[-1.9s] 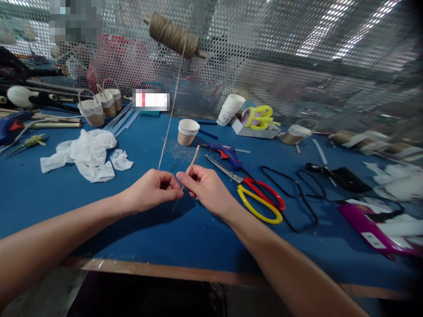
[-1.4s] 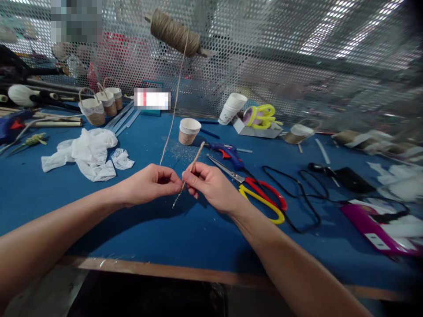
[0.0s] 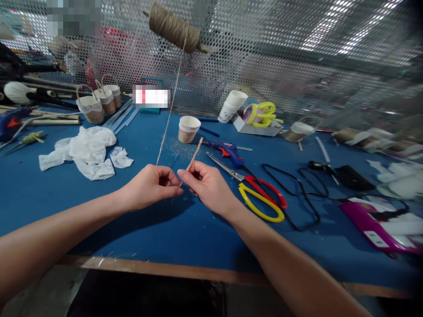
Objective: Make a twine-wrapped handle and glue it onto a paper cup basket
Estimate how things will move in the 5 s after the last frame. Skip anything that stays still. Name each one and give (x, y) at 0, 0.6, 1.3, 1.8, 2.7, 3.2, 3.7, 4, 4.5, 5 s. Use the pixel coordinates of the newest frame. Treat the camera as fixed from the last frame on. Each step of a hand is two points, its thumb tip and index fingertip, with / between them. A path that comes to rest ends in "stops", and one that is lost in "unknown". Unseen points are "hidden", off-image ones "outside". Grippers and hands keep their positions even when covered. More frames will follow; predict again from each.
twine-wrapped wire handle: (188, 169) (189, 171) (189, 173) (188, 173) (201, 206) (214, 230) (199, 185) (188, 166) (184, 161) (188, 166)
spool of jute twine: (174, 28) (174, 28) (174, 28) (174, 28) (174, 28) (177, 22) (181, 18) (184, 16) (171, 15) (171, 15)
left hand: (183, 191)/(174, 191) (181, 189)/(176, 193) (188, 193)/(177, 194) (185, 195)/(180, 195) (201, 224)/(190, 222) (209, 256)/(197, 250) (196, 213)/(184, 216) (190, 187)/(178, 192) (187, 180)/(177, 184) (190, 183)/(175, 187)
right hand: (177, 171)/(187, 181) (177, 172)/(185, 181) (178, 174)/(185, 182) (179, 171)/(189, 183) (185, 159)/(180, 158) (188, 154)/(181, 149) unknown

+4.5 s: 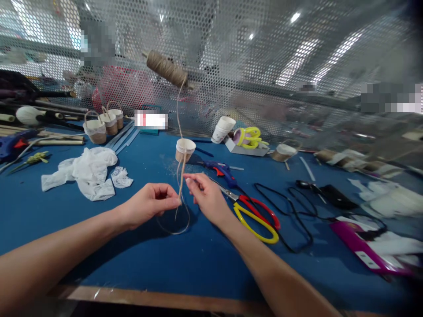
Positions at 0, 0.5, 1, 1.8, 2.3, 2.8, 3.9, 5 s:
twine-wrapped wire handle: (181, 183) (185, 187) (185, 187) (201, 209) (190, 194) (196, 194) (191, 193) (191, 193)
spool of jute twine: (167, 69) (167, 69) (167, 69) (167, 69) hidden hidden (173, 75) (173, 75)
left hand: (184, 201)/(174, 205) (187, 205)/(173, 208) (181, 202)/(170, 206) (193, 230)/(181, 229) (188, 209)/(178, 211) (191, 215)/(181, 215) (183, 208)/(178, 213) (184, 214)/(177, 216)
right hand: (186, 182)/(180, 179) (177, 195)/(177, 198) (174, 193)/(179, 200) (190, 130)/(190, 131) unknown

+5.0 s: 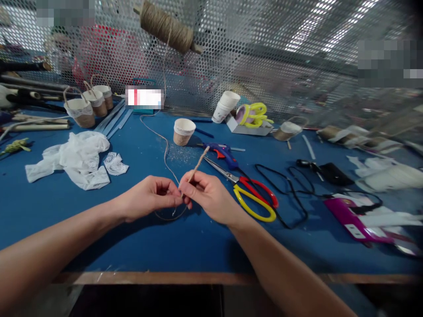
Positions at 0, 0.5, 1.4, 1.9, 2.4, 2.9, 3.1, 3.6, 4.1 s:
left hand: (184, 200)/(177, 202) (177, 194)/(172, 198) (182, 197)/(175, 202) (181, 196)/(173, 201) (182, 198)/(176, 202) (181, 193)/(174, 200) (181, 196)/(173, 199) stops

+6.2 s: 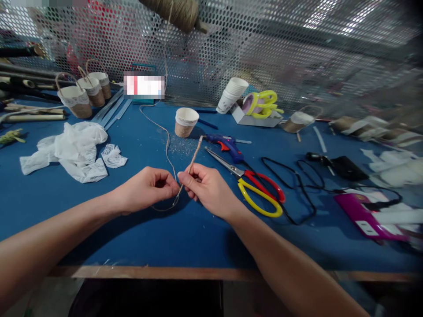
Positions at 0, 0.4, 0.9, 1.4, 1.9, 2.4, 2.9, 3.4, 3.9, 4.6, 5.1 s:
left hand: (180, 190)/(174, 195) (182, 193)/(175, 197) (181, 190)/(176, 194) (180, 191)/(174, 195) (181, 194)/(173, 196) (181, 192)/(176, 196) (180, 195)/(173, 196) (183, 191)/(176, 194) (183, 193)/(174, 197) (183, 199)/(173, 196) (181, 194)/(172, 195)

